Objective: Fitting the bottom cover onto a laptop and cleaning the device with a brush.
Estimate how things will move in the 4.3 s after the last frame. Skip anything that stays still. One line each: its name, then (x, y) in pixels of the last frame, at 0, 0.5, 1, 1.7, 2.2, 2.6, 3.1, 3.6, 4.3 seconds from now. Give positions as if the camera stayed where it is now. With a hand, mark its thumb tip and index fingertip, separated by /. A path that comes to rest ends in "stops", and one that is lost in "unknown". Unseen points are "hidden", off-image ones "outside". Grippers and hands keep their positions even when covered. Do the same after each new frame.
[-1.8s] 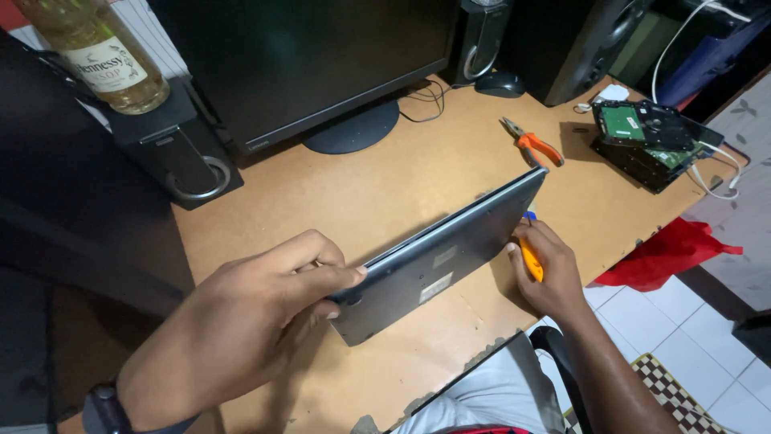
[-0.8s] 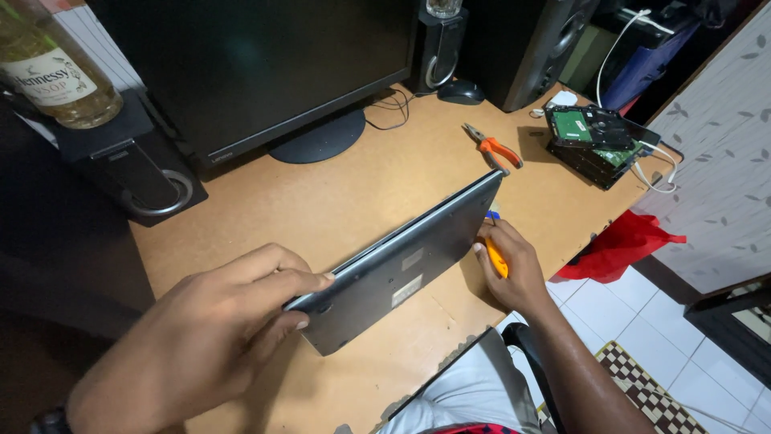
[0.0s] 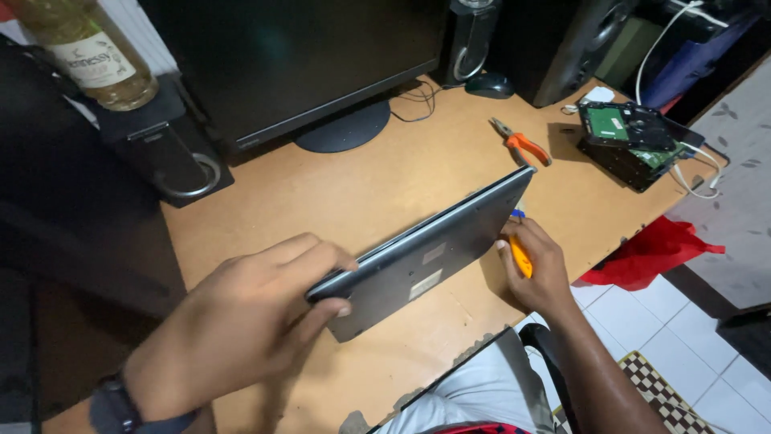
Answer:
orange-handled brush with blue band: (518, 246) (527, 243) (541, 234) (567, 261) (579, 293) (609, 261) (624, 274) (563, 226) (556, 242)
left hand: (343, 304)/(353, 279) (370, 302)/(365, 268) (363, 303)/(356, 267) (364, 302)/(364, 263) (363, 296)/(355, 265) stops
right hand: (501, 242)/(500, 238) (512, 233)/(507, 227) (546, 232)/(524, 217) (565, 270)/(550, 257) (596, 341)/(567, 316) (622, 274)/(621, 248) (692, 279)/(642, 245) (574, 229)/(543, 206) (557, 254)/(544, 239)

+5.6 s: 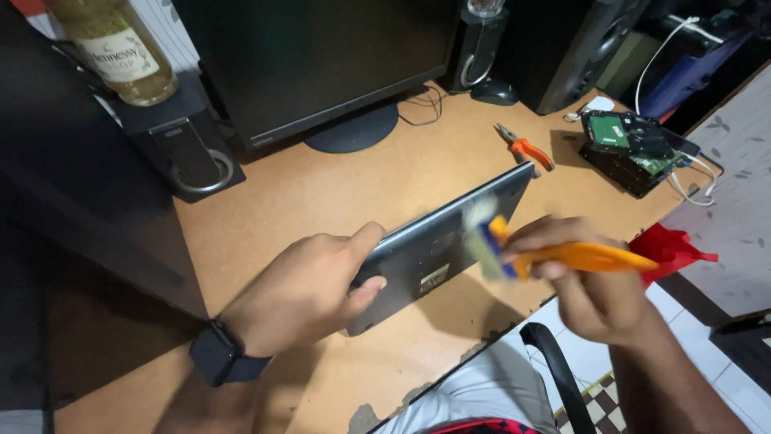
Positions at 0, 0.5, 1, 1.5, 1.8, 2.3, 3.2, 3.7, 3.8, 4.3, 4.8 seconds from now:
orange-handled brush with blue band: (545, 252) (554, 244) (560, 249) (571, 248) (555, 252) (584, 258) (568, 215) stops
left hand: (379, 289)/(372, 257) (379, 291)/(384, 245) (377, 293)/(387, 245) (380, 293)/(387, 246) (379, 294)/(388, 247) (380, 294)/(377, 259) stops
right hand: (558, 267)/(533, 245) (561, 265)/(533, 243) (564, 269)/(537, 252) (573, 270)/(547, 246) (561, 271)/(541, 252) (586, 283)/(549, 253) (599, 206)/(578, 203) (584, 206)/(572, 205) (581, 206)/(571, 204) (573, 209)/(570, 203) (571, 211)/(570, 204)

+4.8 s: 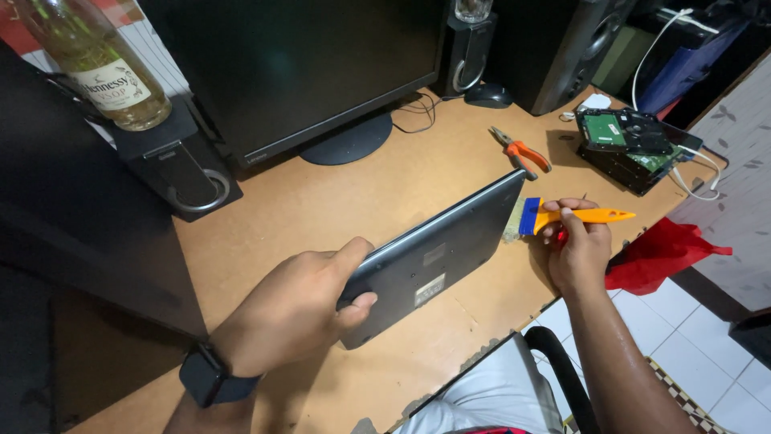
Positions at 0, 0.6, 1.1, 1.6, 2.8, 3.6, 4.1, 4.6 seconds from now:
orange-handled brush with blue band: (559, 217) (557, 217) (556, 218) (558, 218) (558, 219) (607, 245) (579, 203) (546, 205)
right hand: (566, 210)/(564, 203) (564, 211)/(562, 203) (563, 212)/(561, 204) (563, 212)/(561, 205) (563, 213)/(562, 205) (599, 238)/(612, 233) (553, 230)/(553, 222) (572, 254)/(551, 241)

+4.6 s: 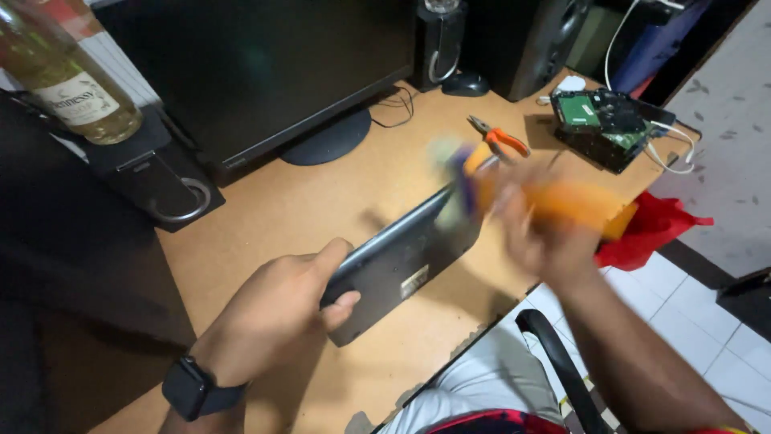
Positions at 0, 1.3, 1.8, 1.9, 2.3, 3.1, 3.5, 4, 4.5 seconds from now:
orange-handled brush with blue band: (518, 193) (504, 258) (421, 328) (399, 354) (568, 218) (550, 221) (546, 218) stops
right hand: (545, 239)/(524, 228) (487, 277)/(489, 275) (461, 320)/(437, 313) (401, 377)/(396, 370) (558, 230)/(561, 227) (533, 247)/(541, 217) (535, 257)/(537, 216) (551, 266)/(538, 215) (551, 260)/(536, 218)

